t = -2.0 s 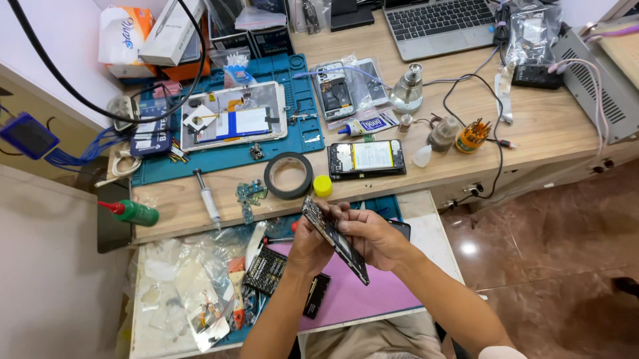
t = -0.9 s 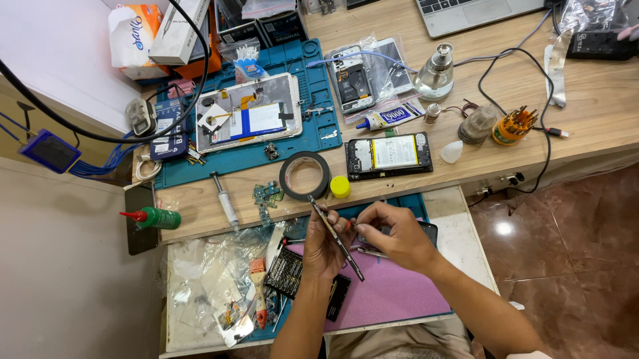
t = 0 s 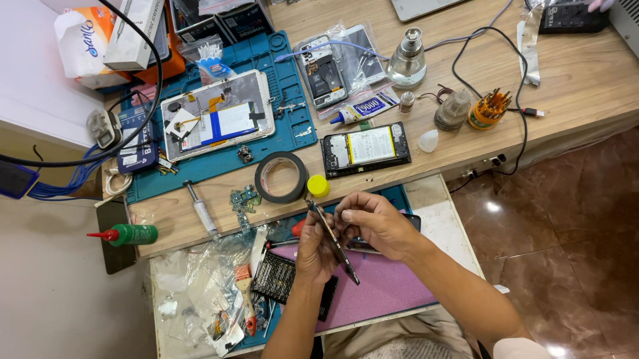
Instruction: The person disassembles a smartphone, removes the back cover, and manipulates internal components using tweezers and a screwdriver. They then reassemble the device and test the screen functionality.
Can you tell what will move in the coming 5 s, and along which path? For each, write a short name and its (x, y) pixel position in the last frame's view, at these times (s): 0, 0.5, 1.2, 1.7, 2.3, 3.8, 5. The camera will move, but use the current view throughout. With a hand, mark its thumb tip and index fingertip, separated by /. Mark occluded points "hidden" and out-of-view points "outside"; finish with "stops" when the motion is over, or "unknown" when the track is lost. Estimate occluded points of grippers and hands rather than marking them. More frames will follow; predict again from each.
left hand: (319, 224)/(320, 214) (319, 226)/(320, 216) (321, 225)/(323, 217) (323, 225)/(325, 216) (327, 227)/(331, 217) stops
right hand: (343, 216)/(336, 209) (345, 222)/(339, 207) (342, 229)/(337, 207) (341, 232)/(334, 216) (336, 226)/(329, 214) (337, 229)/(331, 216) (336, 232)/(330, 218)

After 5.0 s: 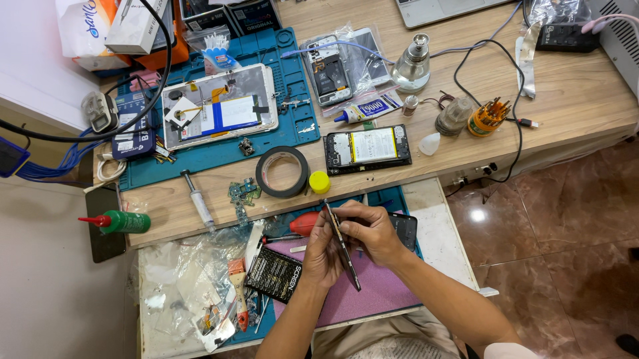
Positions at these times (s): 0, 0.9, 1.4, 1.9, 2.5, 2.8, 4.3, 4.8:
black smartphone with exposed internals: (341, 244) (339, 244) (359, 282) (371, 282) (355, 271) (322, 248) (328, 214) (329, 214)
tiny thin metal phone part: hidden hidden (409, 198) (423, 228) (419, 249) hidden (376, 280) (376, 280)
left hand: (331, 225)/(330, 216) (328, 224)/(328, 217) (372, 279)/(371, 255) (381, 274)/(375, 255) (343, 242)/(351, 241) (291, 235)/(298, 234) (297, 207)/(304, 195) (296, 207)/(303, 195)
right hand: (338, 227)/(333, 212) (343, 220)/(338, 208) (411, 205)/(405, 187) (428, 235)/(420, 219) (419, 258)/(414, 244) (385, 287)/(385, 280) (363, 230)/(361, 194) (366, 217)/(340, 222)

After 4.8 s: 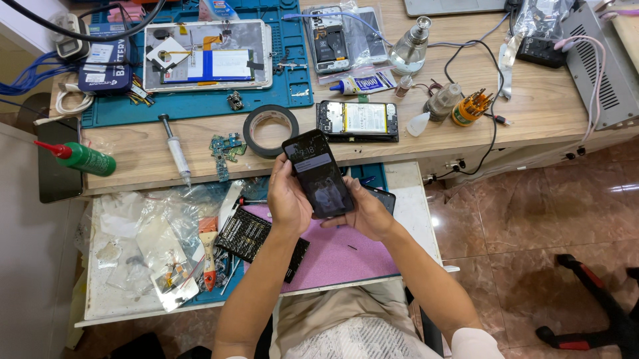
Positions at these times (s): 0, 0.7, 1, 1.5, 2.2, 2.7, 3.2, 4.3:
black smartphone with exposed internals: (318, 175) (330, 187) (326, 188) (364, 221) (373, 251) (350, 253) stops
left hand: (285, 164)/(293, 153) (301, 171)/(309, 159) (269, 172)/(315, 160) (346, 234)/(348, 227) (312, 222)/(306, 220) (315, 194)/(314, 193) (326, 201)/(327, 198) (290, 195)/(289, 181)
right hand: (355, 179)/(326, 185) (355, 208)/(333, 197) (350, 217)/(333, 188) (392, 251)/(378, 211) (390, 277)/(385, 236) (365, 271)/(358, 242) (359, 272)/(356, 243) (324, 228)/(330, 232)

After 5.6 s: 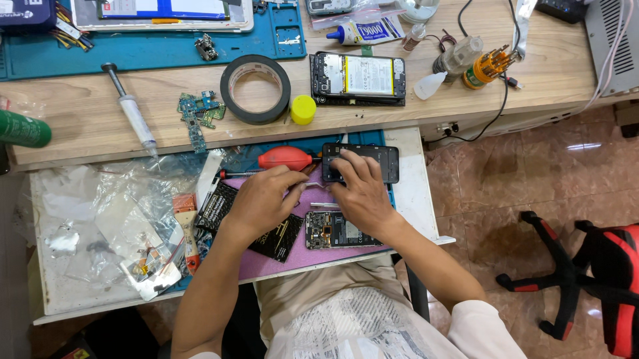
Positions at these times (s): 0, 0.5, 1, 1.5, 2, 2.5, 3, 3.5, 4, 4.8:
dark phone back cover: (360, 164) (360, 164) (360, 164) (359, 161) (361, 163) (303, 178) (311, 186) stops
blue-handled cutting pliers: (363, 148) (363, 148) (363, 148) (363, 148) (363, 148) (363, 148) (348, 164) (383, 160) (375, 126) (324, 158)
tiny thin metal phone part: hidden (321, 185) (307, 166) (210, 141) (234, 145) (256, 156) (303, 165) (316, 166) (315, 140) (300, 143)
left hand: (303, 188)/(309, 181) (318, 185)/(325, 177) (302, 170)/(305, 167) (205, 144)/(208, 137) (228, 148)/(233, 139) (253, 157)/(256, 148) (299, 166)/(301, 157) (313, 169)/(315, 158) (314, 145)/(314, 129) (297, 147)/(294, 132)
right hand: (329, 184)/(336, 190) (325, 189)/(327, 189) (313, 170)/(313, 172) (344, 171)/(346, 155) (366, 191)/(363, 142) (316, 206)/(300, 164) (365, 188)/(363, 175) (402, 176)/(397, 164) (373, 136)/(358, 113) (321, 170)/(316, 132)

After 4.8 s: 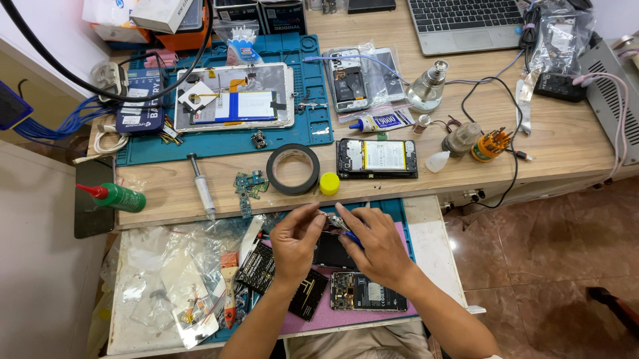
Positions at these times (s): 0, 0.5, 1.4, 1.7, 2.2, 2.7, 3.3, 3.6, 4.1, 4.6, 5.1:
right hand: (342, 237)/(337, 206) (346, 233)/(343, 204) (353, 228)/(350, 200) (344, 236)/(342, 210) (348, 235)/(342, 211) (350, 236)/(343, 212) (350, 236)/(343, 211) (351, 237)/(343, 211) (351, 237)/(343, 213) (352, 236)/(343, 213) (356, 235)/(346, 212)

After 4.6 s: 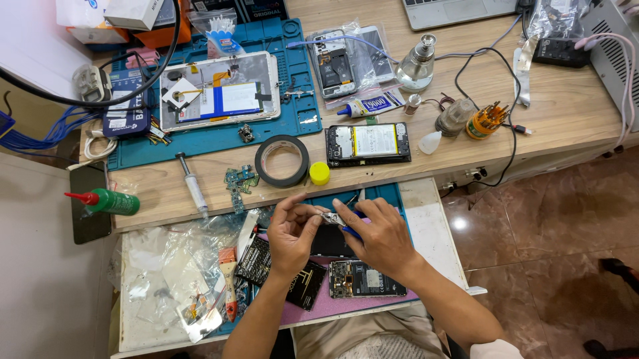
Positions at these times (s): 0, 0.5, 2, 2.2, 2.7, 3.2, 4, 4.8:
blue-handled cutting pliers: (341, 220) (343, 220) (344, 220) (344, 221) (344, 221) (341, 227) (340, 241) (341, 244)
left hand: (319, 217)/(304, 194) (318, 216)/(307, 193) (319, 213)/(302, 187) (319, 214)/(302, 188) (320, 215)/(304, 187) (312, 214)/(313, 193) (336, 220)/(320, 244) (337, 223)/(321, 248)
right hand: (344, 226)/(333, 203) (349, 225)/(335, 203) (347, 226)/(336, 200) (348, 225)/(336, 200) (349, 226)/(336, 202) (344, 235)/(342, 211) (347, 248)/(342, 226) (349, 248)/(340, 227)

